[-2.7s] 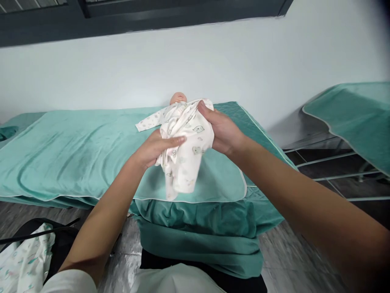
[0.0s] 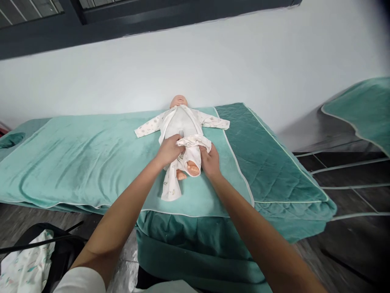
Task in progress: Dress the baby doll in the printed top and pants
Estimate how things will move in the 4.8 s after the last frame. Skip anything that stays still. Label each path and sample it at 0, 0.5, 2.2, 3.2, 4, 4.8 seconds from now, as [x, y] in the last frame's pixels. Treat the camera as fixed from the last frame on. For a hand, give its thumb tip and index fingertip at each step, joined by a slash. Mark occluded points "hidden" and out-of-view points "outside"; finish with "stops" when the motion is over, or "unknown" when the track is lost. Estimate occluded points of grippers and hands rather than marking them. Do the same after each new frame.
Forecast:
white printed baby pants: [185, 160] [185, 158] [178, 153] [181, 151] [179, 154] [180, 150]
left hand: [182, 148]/[184, 146] [186, 144]/[180, 146] [171, 137]/[171, 137] [180, 144]/[180, 136] [175, 136]/[173, 137] [178, 141]/[175, 135]
right hand: [201, 145]/[199, 142] [199, 141]/[199, 143] [176, 140]/[176, 139] [179, 133]/[183, 134] [177, 148]/[177, 147] [177, 141]/[177, 138]

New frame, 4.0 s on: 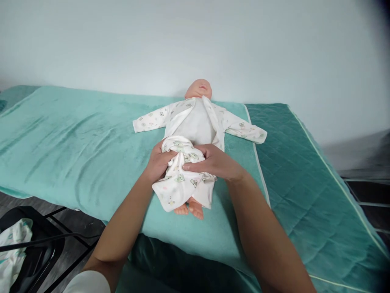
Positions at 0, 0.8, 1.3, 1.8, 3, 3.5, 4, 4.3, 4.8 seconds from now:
white printed baby pants: [184, 177] [187, 171] [195, 199] [194, 208] [178, 186] [184, 177] [180, 183] [183, 178] [186, 174]
left hand: [184, 149]/[181, 146] [186, 157]/[184, 144] [192, 199]/[189, 187] [179, 222]/[177, 219] [161, 176]/[159, 172] [165, 164]/[165, 162] [162, 165]/[162, 162] [164, 163]/[162, 161] [165, 155]/[164, 155]
right hand: [183, 168]/[184, 163] [186, 155]/[185, 149] [189, 172]/[185, 165] [187, 179]/[184, 177] [184, 177]/[183, 172] [189, 157]/[186, 150] [182, 180]/[182, 172] [182, 166]/[188, 165] [188, 157]/[190, 155]

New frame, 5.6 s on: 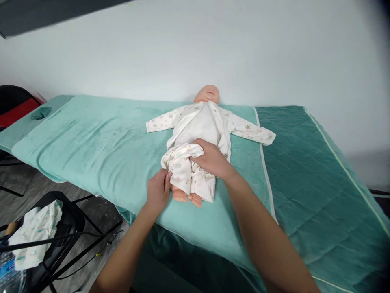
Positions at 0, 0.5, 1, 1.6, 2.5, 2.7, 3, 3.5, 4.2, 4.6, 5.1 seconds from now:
white printed baby pants: [188, 170] [187, 177] [189, 171] [188, 174] [188, 174] [188, 174] [188, 174] [188, 175] [189, 171] [189, 167] [195, 160]
left hand: [170, 175]/[170, 182] [161, 170]/[162, 175] [174, 130]/[173, 128] [162, 117]/[160, 122] [158, 131]/[161, 129] [174, 138]/[177, 138] [175, 143]/[175, 147] [181, 154]/[183, 153] [181, 144]/[177, 144] [184, 138]/[181, 140] [179, 131]/[175, 134]
right hand: [192, 156]/[192, 153] [182, 171]/[183, 160] [197, 149]/[197, 144] [218, 129]/[224, 136] [256, 147]/[258, 142] [218, 157]/[215, 157] [215, 157]/[216, 163] [208, 164]/[210, 161] [212, 156]/[212, 160] [204, 156]/[207, 156] [218, 125]/[222, 131]

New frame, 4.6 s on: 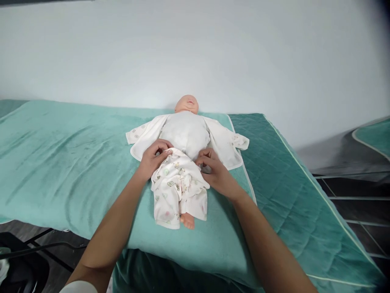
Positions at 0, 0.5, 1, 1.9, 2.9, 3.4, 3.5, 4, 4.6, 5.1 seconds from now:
white printed baby pants: [180, 183] [184, 173] [182, 177] stops
left hand: [172, 152]/[168, 154] [165, 143]/[160, 146] [162, 141]/[158, 145] unknown
right hand: [193, 169]/[196, 169] [203, 136]/[207, 141] [201, 149]/[204, 145] [199, 153]/[202, 148] [206, 144]/[206, 143] [201, 148]/[205, 140] [200, 148]/[203, 139] [202, 146]/[206, 138] [204, 146]/[206, 142] [208, 145]/[205, 138]

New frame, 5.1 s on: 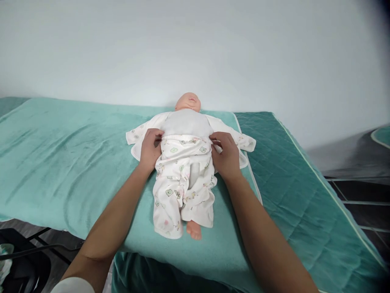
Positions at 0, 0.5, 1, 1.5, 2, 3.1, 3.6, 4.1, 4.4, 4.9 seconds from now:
white printed baby pants: [185, 181] [185, 181] [185, 180] [185, 179] [184, 174] [183, 173] [182, 173] [182, 173] [185, 174] [186, 174]
left hand: [163, 141]/[165, 135] [173, 141]/[173, 137] [176, 142]/[172, 139] [172, 138]/[169, 140] [165, 122]/[163, 124] [163, 133]/[162, 134] [167, 139]/[173, 137] [169, 141]/[173, 136] [173, 149]/[177, 140] [174, 142]/[176, 134]
right hand: [212, 145]/[208, 138] [208, 140]/[203, 138] [205, 133]/[203, 136] [202, 132]/[203, 136] [201, 121]/[202, 127] [203, 139]/[206, 149] [199, 145]/[203, 145] [199, 140]/[204, 144] [200, 141]/[205, 142] [198, 141]/[197, 136]

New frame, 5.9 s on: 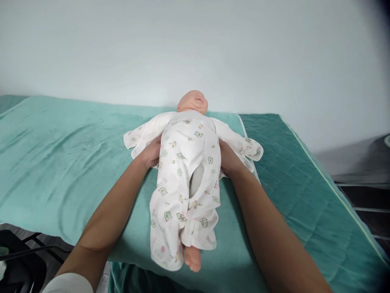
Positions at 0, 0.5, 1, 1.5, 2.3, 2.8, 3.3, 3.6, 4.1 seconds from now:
left hand: [179, 144]/[179, 137] [178, 146]/[181, 136] [177, 138]/[179, 137] [169, 132]/[176, 133] [169, 136]/[171, 133] [169, 127]/[172, 122] [177, 123]/[176, 127] [181, 125]/[175, 127] [183, 115]/[174, 121]
right hand: [198, 146]/[197, 142] [204, 142]/[203, 145] [204, 143]/[202, 148] [205, 141]/[204, 147] [214, 139]/[212, 136] [218, 133]/[214, 130] [204, 127]/[206, 128] [199, 128]/[203, 126] unknown

